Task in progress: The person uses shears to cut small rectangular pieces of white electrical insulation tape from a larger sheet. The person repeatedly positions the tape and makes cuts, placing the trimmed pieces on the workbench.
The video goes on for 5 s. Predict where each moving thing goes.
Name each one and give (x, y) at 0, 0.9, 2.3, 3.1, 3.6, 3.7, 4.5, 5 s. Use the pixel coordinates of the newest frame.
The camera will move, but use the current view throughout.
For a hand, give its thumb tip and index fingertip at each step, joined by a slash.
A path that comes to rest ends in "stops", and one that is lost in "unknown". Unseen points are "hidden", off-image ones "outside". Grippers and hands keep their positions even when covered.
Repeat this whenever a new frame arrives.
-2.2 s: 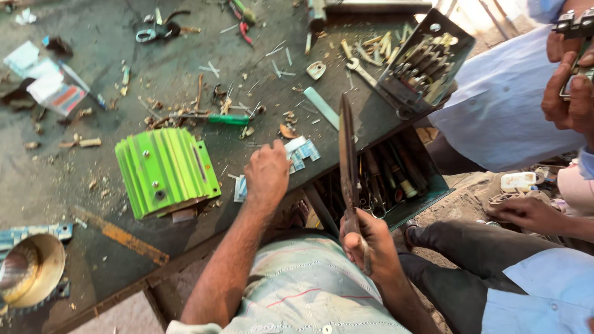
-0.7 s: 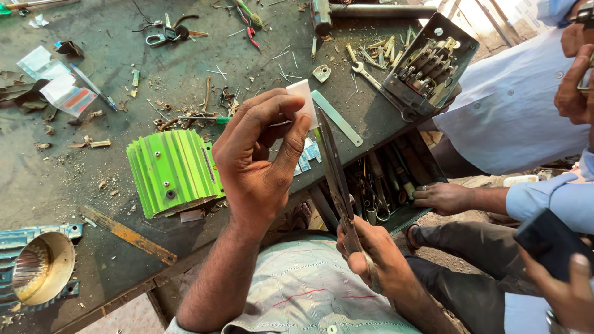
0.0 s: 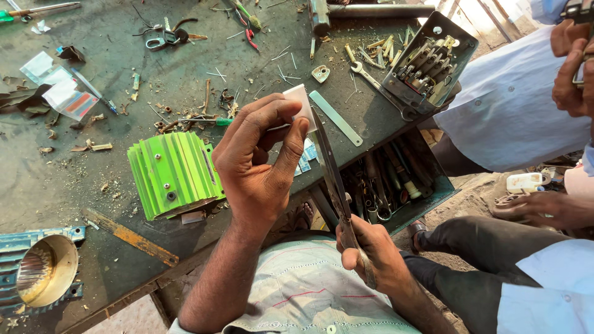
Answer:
small white insulation piece: (301, 108) (304, 111) (315, 124) (323, 139) (316, 141) (318, 144) (323, 160) (310, 153)
left hand: (301, 124)/(293, 103) (306, 126)/(298, 108) (317, 148)/(309, 121) (324, 155)/(318, 125) (311, 144)/(297, 120) (306, 130)/(306, 118) (317, 146)/(313, 136) (302, 138)/(302, 133)
right hand: (350, 263)/(343, 242) (341, 260)/(346, 243) (327, 250)/(341, 239) (327, 248)/(339, 236) (332, 254)/(341, 238) (337, 258)/(340, 239) (323, 259)/(336, 239) (329, 246)/(339, 236)

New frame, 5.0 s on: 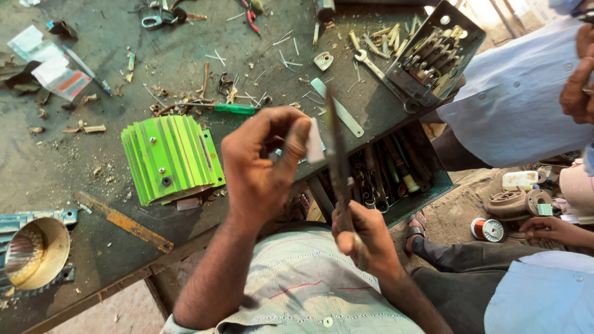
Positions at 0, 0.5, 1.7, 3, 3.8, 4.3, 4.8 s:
large metal shears: (342, 178) (384, 159) (373, 176) (332, 190) stops
small white insulation piece: (314, 141) (273, 160) hidden hidden hidden hidden hidden
small white insulation piece with blue edge: hidden hidden (292, 134) (292, 104) (293, 105) (290, 104) (301, 112)
left hand: (306, 125)/(305, 120) (273, 146)/(270, 146) (291, 136)/(289, 126) (294, 122)/(287, 102) (296, 123)/(289, 104) (293, 124)/(287, 105) (302, 137)/(297, 113)
right hand: (329, 237)/(339, 227) (371, 220)/(357, 219) (412, 227)/(355, 231) (349, 262)/(335, 241) (335, 257)/(339, 240) (330, 252)/(340, 241) (331, 251)/(338, 235)

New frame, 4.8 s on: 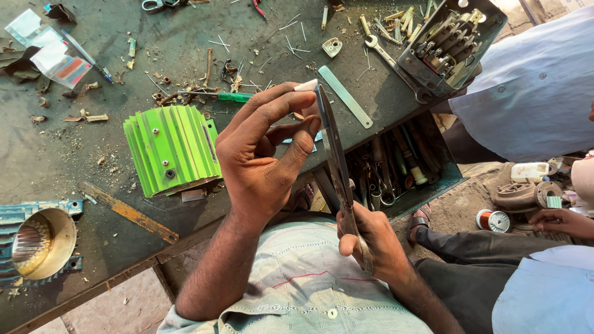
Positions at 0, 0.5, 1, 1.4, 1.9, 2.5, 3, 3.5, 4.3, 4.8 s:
large metal shears: (341, 178) (340, 180) (341, 177) (340, 178) (338, 181) (342, 178) (349, 170) (371, 161) (348, 181) (343, 181)
small white insulation piece with blue edge: (309, 99) (307, 101) (316, 113) (313, 118) (316, 134) (322, 147) (301, 140) hidden hidden hidden
left hand: (311, 125)/(305, 100) (312, 124)/(304, 99) (317, 135)/(307, 103) (300, 107)/(291, 84) (306, 114)/(303, 113) (320, 130)/(313, 125) (298, 128)/(294, 121) (290, 145)/(285, 134) (302, 105)/(298, 92) (307, 110)/(303, 88)
right hand: (337, 244)/(343, 227) (340, 251)/(342, 230) (335, 245)/(344, 227) (338, 249)/(342, 227) (347, 260)/(340, 231) (341, 254)/(342, 228) (345, 236)/(344, 222) (360, 221)/(359, 217) (347, 246)/(342, 230) (354, 248)/(343, 231)

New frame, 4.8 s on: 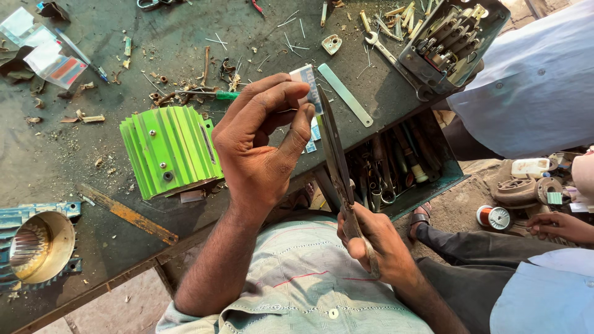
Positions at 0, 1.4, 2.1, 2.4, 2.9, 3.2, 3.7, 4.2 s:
small white insulation piece with blue print: (306, 88) (310, 91) (318, 99) (317, 99) (327, 108) (326, 110) (323, 132) (327, 142)
left hand: (307, 110)/(302, 88) (311, 112)/(307, 88) (319, 125)/(314, 96) (320, 125)/(315, 98) (325, 131)/(322, 108) (320, 119)/(304, 98) (313, 115)/(311, 111) (324, 129)/(316, 121)
right hand: (355, 250)/(343, 230) (341, 245)/(350, 233) (345, 248)/(346, 229) (337, 247)/(346, 227) (343, 243)/(346, 229) (345, 244)/(346, 227) (352, 258)/(341, 230) (337, 253)/(342, 226)

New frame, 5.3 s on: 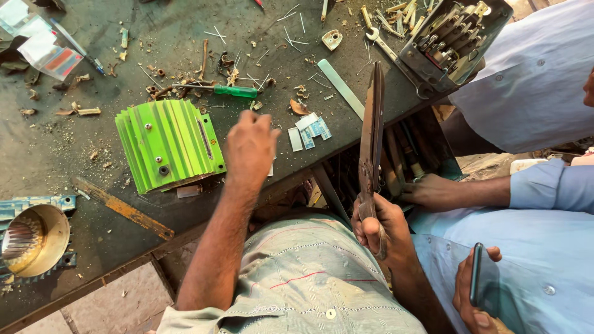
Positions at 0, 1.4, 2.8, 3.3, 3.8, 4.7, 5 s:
large metal shears: (370, 162) (332, 173) (333, 176) stops
small white insulation piece: hidden (282, 67) (293, 82) (295, 81) (293, 82) (305, 95) (306, 96)
left hand: (279, 133)/(267, 124) (280, 89)/(271, 72) (294, 103)/(283, 78) (296, 103)/(285, 79) (293, 102)/(285, 80) (303, 122)/(294, 93) (305, 122)/(297, 93)
right hand: (364, 215)/(358, 215) (344, 247)/(336, 221) (332, 241)/(340, 224) (330, 241)/(339, 225) (329, 237)/(339, 227) (333, 245)/(337, 219) (335, 241)/(337, 219)

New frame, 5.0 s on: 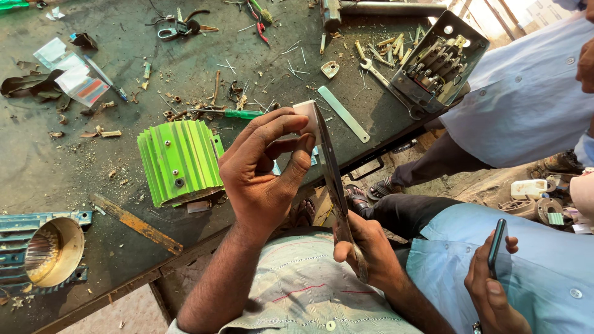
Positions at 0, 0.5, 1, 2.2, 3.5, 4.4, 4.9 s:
large metal shears: (337, 192) (336, 189) (337, 187) (336, 186) (372, 170) (339, 179) (328, 193)
small white insulation piece: (307, 122) (310, 125) (311, 129) (315, 151) hidden hidden hidden
left hand: (307, 143)/(299, 119) (311, 146)/(302, 122) (310, 145)/(297, 121) (307, 138)/(303, 129) (305, 159)/(314, 153) (285, 113)/(277, 100) (281, 125)/(275, 111)
right hand: (337, 256)/(339, 237) (326, 249)/(337, 235) (336, 250)/(339, 237) (339, 254)/(341, 236) (371, 209)/(361, 211) (358, 239)/(346, 230) (346, 254)/(333, 242)

